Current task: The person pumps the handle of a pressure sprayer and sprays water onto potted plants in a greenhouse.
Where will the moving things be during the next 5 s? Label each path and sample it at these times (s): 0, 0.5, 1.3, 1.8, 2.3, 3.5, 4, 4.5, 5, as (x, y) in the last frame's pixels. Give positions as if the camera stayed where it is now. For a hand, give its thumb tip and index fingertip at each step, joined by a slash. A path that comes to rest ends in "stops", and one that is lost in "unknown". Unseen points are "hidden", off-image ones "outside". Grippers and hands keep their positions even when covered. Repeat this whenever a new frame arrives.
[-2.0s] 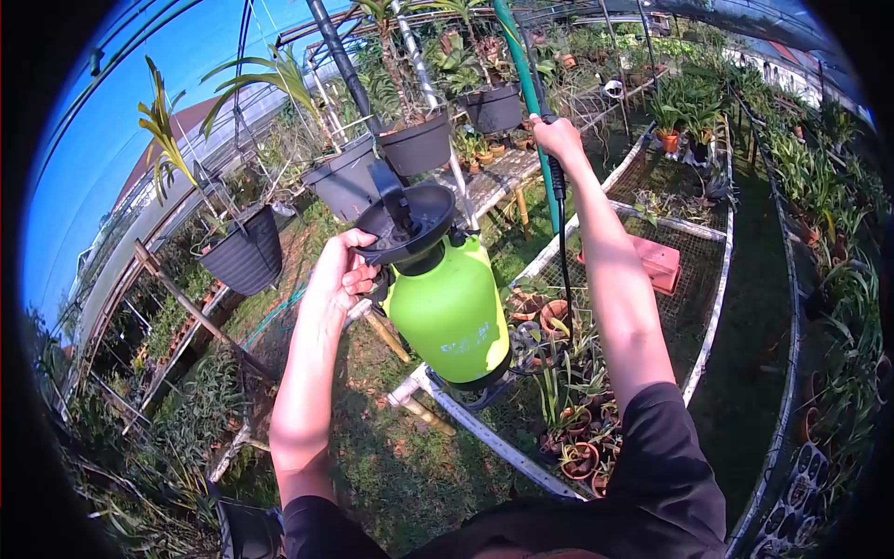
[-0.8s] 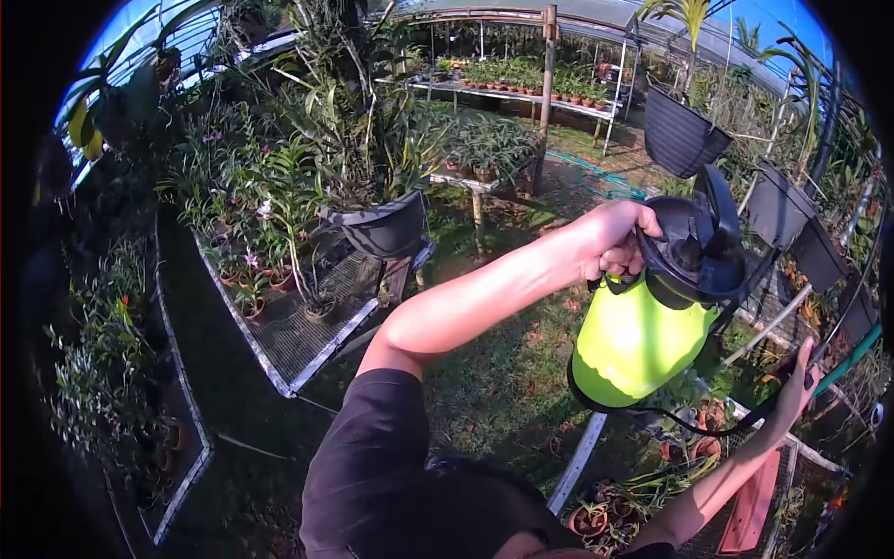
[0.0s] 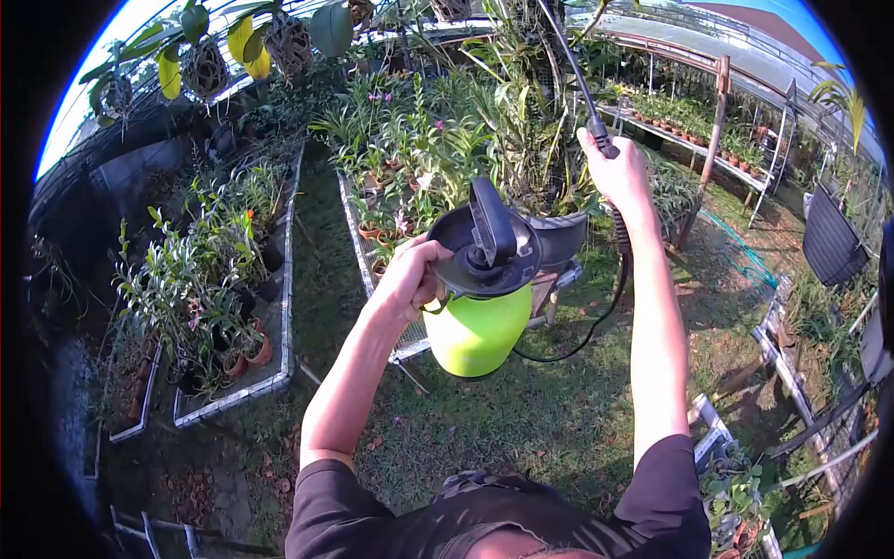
green pressure sprayer tank: (478, 296) (462, 322) (324, 327) (300, 337) (276, 336) (206, 357) (171, 358) (183, 404) (226, 451)
black spray wand: (581, 81) (564, 74) (395, 102) (331, 107) (270, 106) (157, 163) (131, 189) (195, 301) (219, 347)
left hand: (443, 252)/(447, 250) (396, 275)/(408, 299) (276, 293)/(285, 307) (258, 298)/(263, 317) (233, 309)/(236, 321) (163, 345)/(169, 358) (141, 338)/(143, 348) (168, 402)/(170, 391) (213, 458)/(210, 450)
right hand: (580, 132)/(598, 164) (558, 119)/(574, 153) (393, 169)/(418, 191) (351, 190)/(381, 213) (290, 192)/(315, 208) (169, 200)/(190, 200) (139, 220)/(158, 220) (222, 347)/(242, 352) (251, 377)/(265, 376)

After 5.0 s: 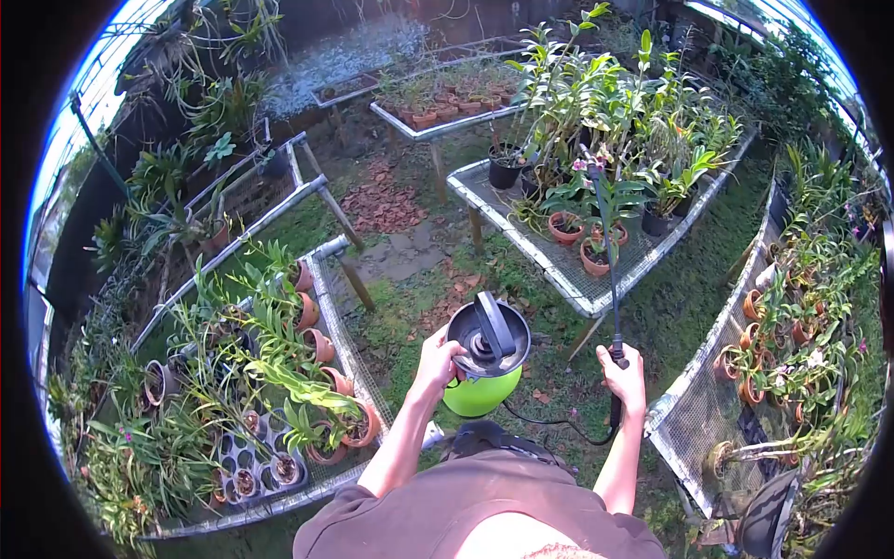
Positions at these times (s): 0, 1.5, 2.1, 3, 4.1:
green pressure sprayer tank: (485, 363) (618, 424) (652, 515) (726, 556) outside
black spray wand: (612, 273) (703, 511) outside hidden hidden
left hand: (462, 349)/(469, 332) (602, 409)/(623, 403) (651, 496)/(662, 496) (736, 539)/(746, 537) outside
right hand: (601, 348)/(609, 366) (658, 506)/(642, 516) outside unknown

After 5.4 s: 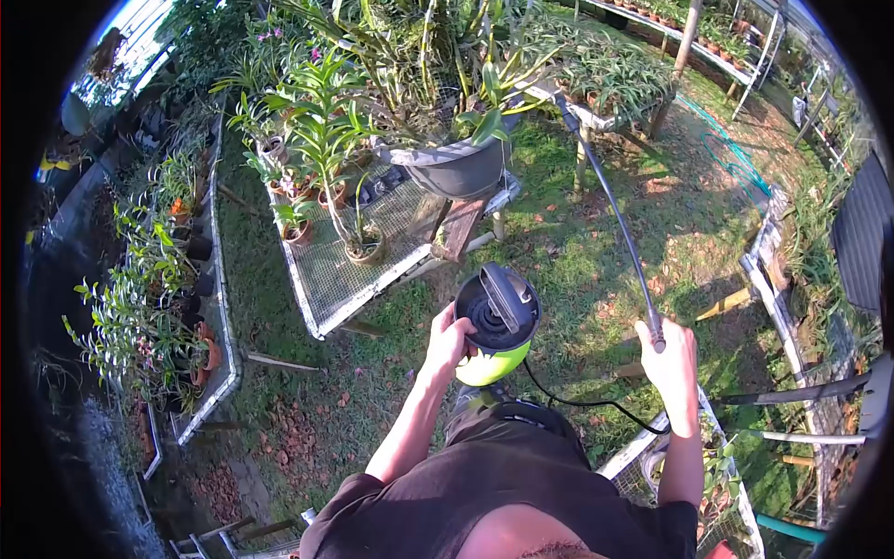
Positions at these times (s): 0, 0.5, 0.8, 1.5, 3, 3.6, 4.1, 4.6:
green pressure sprayer tank: (494, 327) (538, 268) (548, 222) (579, 173) (612, 121) (597, 94) (574, 62) (571, 28)
black spray wand: (616, 212) (618, 123) (611, 36) hidden (621, 90) (575, 40) (542, 1) outside
left hand: (471, 326)/(476, 306) (513, 264)/(520, 246) (525, 217)/(530, 201) (551, 159)/(547, 154) (606, 124)/(596, 118) (595, 98)/(584, 94) (572, 65)/(560, 62) (567, 22)/(562, 23)
right hand: (636, 327)/(653, 342) (659, 243)/(671, 256) (661, 138)/(675, 157) outside (686, 100)/(691, 99) (628, 57)/(631, 56) (587, 12)/(589, 11) outside

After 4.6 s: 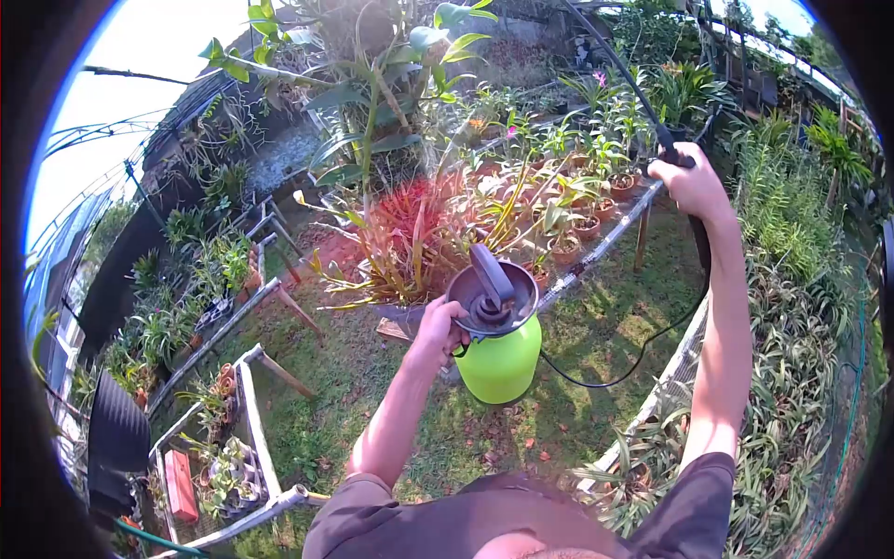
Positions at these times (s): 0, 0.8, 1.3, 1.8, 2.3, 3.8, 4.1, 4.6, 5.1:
green pressure sprayer tank: (496, 333) (544, 342) (535, 408) (465, 452) (348, 474) (274, 307) (276, 290) (282, 245) (286, 222)
black spray wand: (626, 77) (654, 127) (656, 217) (569, 343) (413, 402) (311, 257) (327, 234) (324, 199) (320, 180)
left hand: (461, 311)/(465, 308) (490, 311)/(492, 325) (489, 401)/(491, 395) (433, 451)/(439, 443) (332, 482)/(336, 467) (263, 312)/(270, 302) (265, 293)/(273, 289) (273, 250)/(278, 245) (279, 225)/(283, 222)
right hand: (655, 167)/(661, 169) (679, 174)/(693, 179) (714, 287)/(717, 287) (630, 450)/(636, 450) (425, 485)/(439, 486) (295, 301)/(296, 305) (307, 273)/(308, 278) (314, 224)/(316, 226) (308, 202)/(309, 204)

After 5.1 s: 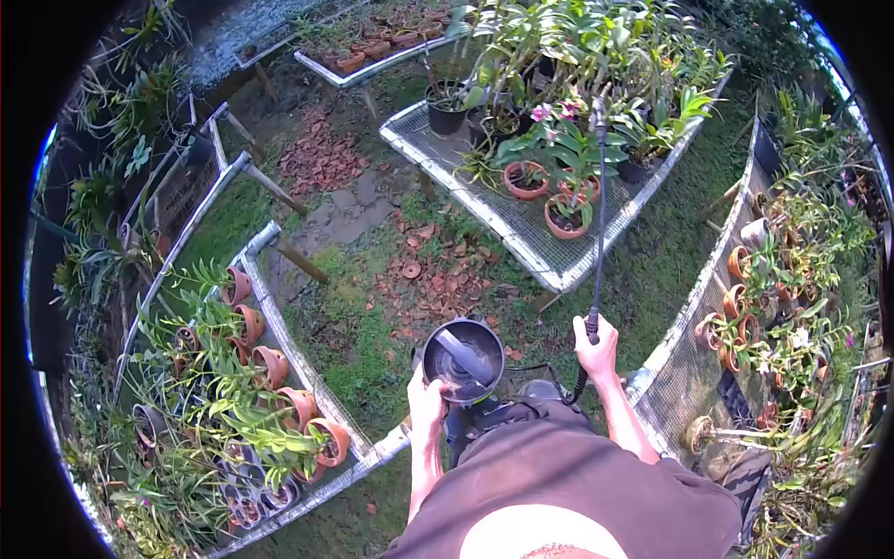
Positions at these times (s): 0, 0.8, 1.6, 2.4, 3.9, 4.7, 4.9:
green pressure sprayer tank: (462, 362) (321, 184) (284, 94) (284, 75) (289, 99) (291, 113) (291, 119)
black spray wand: (602, 217) (431, 75) (338, 48) (360, 19) (335, 100) (325, 82) (330, 121)
left hand: (443, 385)/(438, 353) (302, 197)/(306, 184) (269, 102)/(278, 96) (271, 79)/(279, 74) (281, 93)/(296, 91) (285, 104)/(302, 102) (286, 109)/(303, 107)
right hand: (580, 319)/(586, 330) (404, 139)/(408, 146) (324, 78)/(329, 87) (332, 50)/(332, 59) (288, 127)/(282, 140) (283, 119)/(278, 136) (288, 146)/(282, 163)

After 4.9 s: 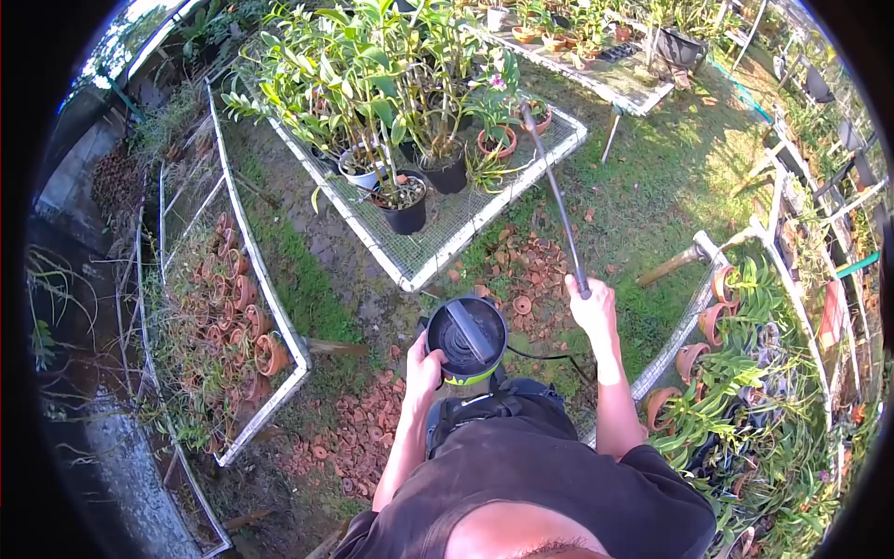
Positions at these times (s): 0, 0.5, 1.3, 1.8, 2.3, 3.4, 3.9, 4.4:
green pressure sprayer tank: (467, 340) (478, 351) (485, 353) (466, 346) (389, 338) (292, 288) (300, 252) (294, 240)
black spray wand: (557, 198) (578, 213) (557, 249) (560, 179) (443, 185) (321, 182) (352, 81) outside
left hand: (441, 357)/(442, 326) (454, 365)/(455, 337) (461, 368)/(464, 341) (440, 365)/(443, 337) (368, 354)/(370, 329) (276, 298)/(283, 277) (281, 254)/(297, 237) (283, 235)/(303, 224)
right hand: (569, 275)/(582, 292) (583, 292)/(591, 310) (565, 318)/(574, 337) (562, 262)/(569, 281) (458, 277)/(475, 292) (331, 257)/(345, 270) (357, 128)/(379, 132) outside

